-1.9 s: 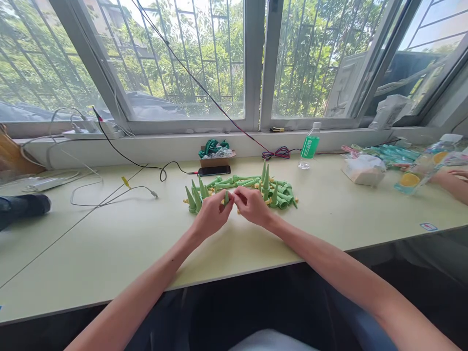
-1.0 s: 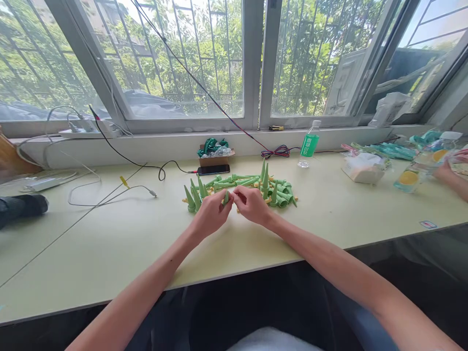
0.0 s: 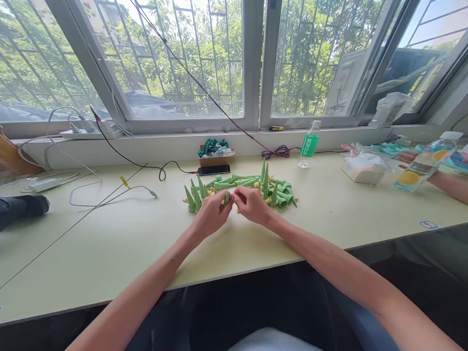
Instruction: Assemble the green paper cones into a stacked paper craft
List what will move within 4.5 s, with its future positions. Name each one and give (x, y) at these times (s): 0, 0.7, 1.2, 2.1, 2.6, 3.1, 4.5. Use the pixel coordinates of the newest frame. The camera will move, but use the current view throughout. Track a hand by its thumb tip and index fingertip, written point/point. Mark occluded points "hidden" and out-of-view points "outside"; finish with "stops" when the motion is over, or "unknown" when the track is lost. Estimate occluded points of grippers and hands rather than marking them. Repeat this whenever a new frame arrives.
green paper cone: (226, 198) (222, 194) (219, 193) (218, 193) (217, 194) (218, 194) (222, 196)
left hand: (232, 201)/(230, 206) (231, 197)/(230, 200) (229, 194)/(226, 198) (228, 191)/(225, 197) (227, 191)/(224, 198) (227, 193)/(225, 198) (231, 198)/(231, 200)

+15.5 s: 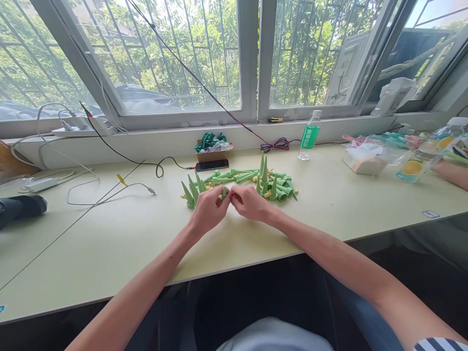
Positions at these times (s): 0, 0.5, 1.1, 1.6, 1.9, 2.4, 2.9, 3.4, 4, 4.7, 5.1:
left hand: (231, 195)/(229, 201) (230, 194)/(228, 199) (229, 192)/(228, 196) (228, 190)/(226, 195) (228, 189)/(225, 196) (225, 187)/(223, 195) stops
right hand: (233, 199)/(237, 203) (231, 196)/(234, 203) (229, 194)/(234, 202) (229, 192)/(233, 201) (228, 194)/(232, 201) (228, 194)/(231, 201) (226, 194)/(229, 199) (227, 191)/(230, 198) (228, 190)/(230, 198) (226, 191)/(230, 196) (224, 195)/(230, 196)

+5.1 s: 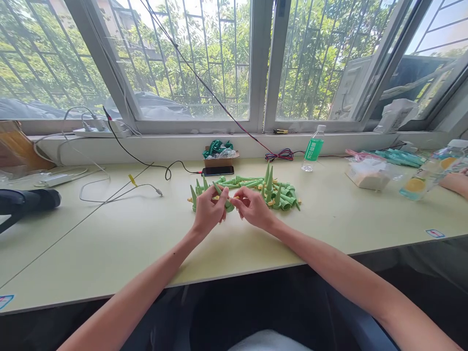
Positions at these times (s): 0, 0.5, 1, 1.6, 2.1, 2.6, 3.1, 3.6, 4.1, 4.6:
green paper cone: (222, 196) (223, 194) (225, 193) (229, 200) (234, 205) (237, 209) (236, 200) (235, 201) (236, 192) (240, 194)
thin wooden stick: (230, 199) (232, 200) (235, 202) (236, 195) (238, 194) (240, 194) (241, 191) (239, 192) (243, 192) hidden
left hand: (231, 190)/(227, 198) (231, 191)/(230, 203) (232, 194)/(232, 201) (219, 187)/(227, 199) (232, 191)/(229, 215) (238, 197)/(234, 211) (234, 193)/(232, 201) (224, 184)/(235, 216) (232, 190)/(243, 207) (242, 202)/(241, 202)
right hand: (230, 200)/(235, 202) (233, 196)/(241, 208) (236, 195)/(244, 210) (241, 187)/(243, 202) (242, 188)/(244, 201) (244, 187)/(250, 203) (246, 185)/(247, 201) (243, 188)/(246, 203) (246, 186)/(251, 201) (246, 185)/(253, 200)

